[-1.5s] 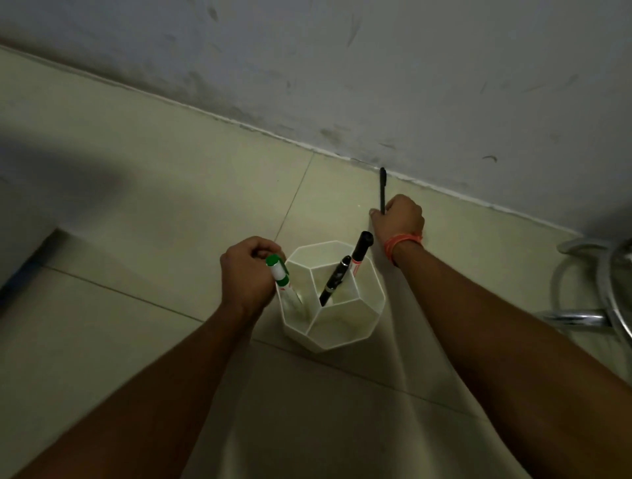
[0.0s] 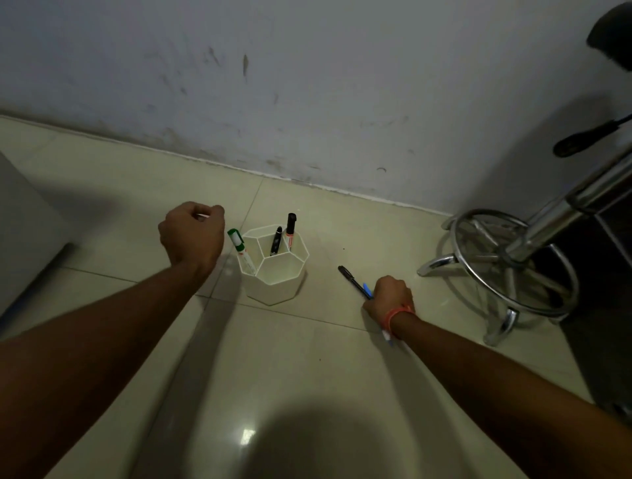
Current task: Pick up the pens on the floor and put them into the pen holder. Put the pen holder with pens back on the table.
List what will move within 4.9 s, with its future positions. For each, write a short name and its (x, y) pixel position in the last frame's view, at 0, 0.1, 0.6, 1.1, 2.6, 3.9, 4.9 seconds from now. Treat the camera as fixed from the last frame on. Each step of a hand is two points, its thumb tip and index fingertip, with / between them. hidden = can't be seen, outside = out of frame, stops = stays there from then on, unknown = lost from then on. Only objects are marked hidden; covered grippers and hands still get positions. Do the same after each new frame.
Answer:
white pen holder: (274, 264) (274, 264) (274, 264) (274, 264) (274, 264) (262, 136) hidden
slim black pen: (355, 284) (350, 279) (303, 151) (280, 206) (287, 267) (288, 123) hidden
blue and white pen: (376, 310) (373, 303) (302, 198) (231, 208) (276, 229) (266, 86) hidden
left hand: (212, 207)/(211, 210) (212, 201)/(214, 204) (306, 225)/(301, 235) (227, 201)/(219, 202) (247, 219)/(236, 225) (112, 52)/(109, 57) unknown
right hand: (370, 304)/(376, 300) (361, 292)/(371, 291) (306, 189)/(310, 189) (305, 233)/(304, 233) (274, 281)/(277, 271) (250, 157)/(265, 103) unknown

